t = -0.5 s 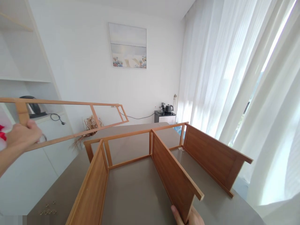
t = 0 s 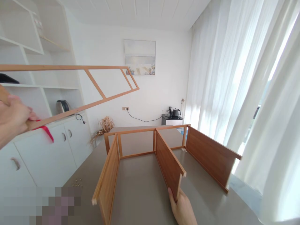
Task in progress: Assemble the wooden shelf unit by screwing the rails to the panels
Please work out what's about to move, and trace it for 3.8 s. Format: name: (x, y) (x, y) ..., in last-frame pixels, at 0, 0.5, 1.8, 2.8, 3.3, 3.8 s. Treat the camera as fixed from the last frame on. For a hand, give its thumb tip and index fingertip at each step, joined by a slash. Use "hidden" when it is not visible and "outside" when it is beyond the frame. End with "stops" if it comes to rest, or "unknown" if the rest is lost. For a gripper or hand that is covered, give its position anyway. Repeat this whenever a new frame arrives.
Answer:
wooden shelf assembly with three panels: (166, 159) (158, 152) (156, 146) stops
right hand: (170, 188)/(170, 196) (157, 176)/(160, 182) unknown

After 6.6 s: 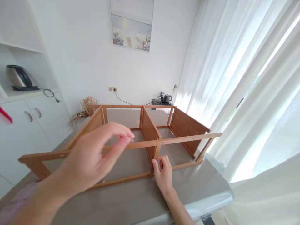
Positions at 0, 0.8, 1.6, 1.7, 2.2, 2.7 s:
ladder-shaped wooden side frame: (152, 160) (157, 154) (161, 152) (160, 153) (158, 151) (157, 151)
small metal screw: (132, 140) hidden (165, 145) (165, 145) (169, 142) (164, 142)
left hand: (121, 139)/(121, 137) (156, 146)/(154, 146) (160, 147)/(162, 148) (160, 147)/(162, 147) (159, 140)/(158, 137) (156, 142)/(158, 139)
right hand: (155, 159)/(156, 165) (157, 155)/(158, 165) (166, 151)/(166, 145) (166, 149)/(165, 146) (173, 147)/(172, 145) (166, 146)/(166, 143)

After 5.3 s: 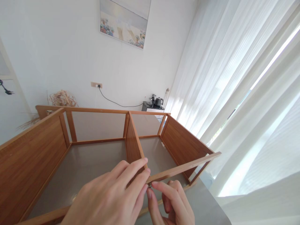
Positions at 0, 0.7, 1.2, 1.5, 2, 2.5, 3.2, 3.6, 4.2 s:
ladder-shaped wooden side frame: (143, 200) (138, 216) outside outside (132, 223) (131, 219) (129, 221) (129, 222) (125, 224)
small dark hex key: hidden hidden (162, 204) (152, 193) stops
left hand: (133, 183)/(147, 173) (137, 185)/(146, 189) (139, 189)/(149, 190) (140, 187)/(148, 189) (140, 185)/(146, 190) (142, 184)/(147, 183) (140, 185)/(145, 196) (141, 185)/(146, 195) (141, 186)/(146, 199)
right hand: (153, 187)/(154, 185) (163, 197)/(157, 191) (165, 220)/(161, 212) (159, 207)/(154, 203) (159, 207)/(153, 202) (159, 207)/(153, 206) (151, 207)/(148, 204) (161, 206)/(153, 199) (153, 204)/(150, 204)

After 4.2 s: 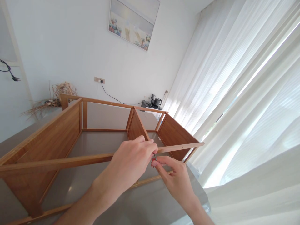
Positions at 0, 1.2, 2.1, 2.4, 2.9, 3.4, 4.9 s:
left hand: (149, 151)/(152, 157) (149, 150)/(151, 159) (150, 151)/(152, 157) (150, 150)/(154, 155) (150, 150)/(154, 155) (149, 151)/(156, 149) (148, 151)/(153, 148)
right hand: (156, 162)/(153, 163) (164, 162)/(158, 162) (164, 164)/(160, 160) (165, 161)/(160, 157) (164, 160)/(161, 160) (154, 164)/(150, 166) (158, 161)/(160, 169)

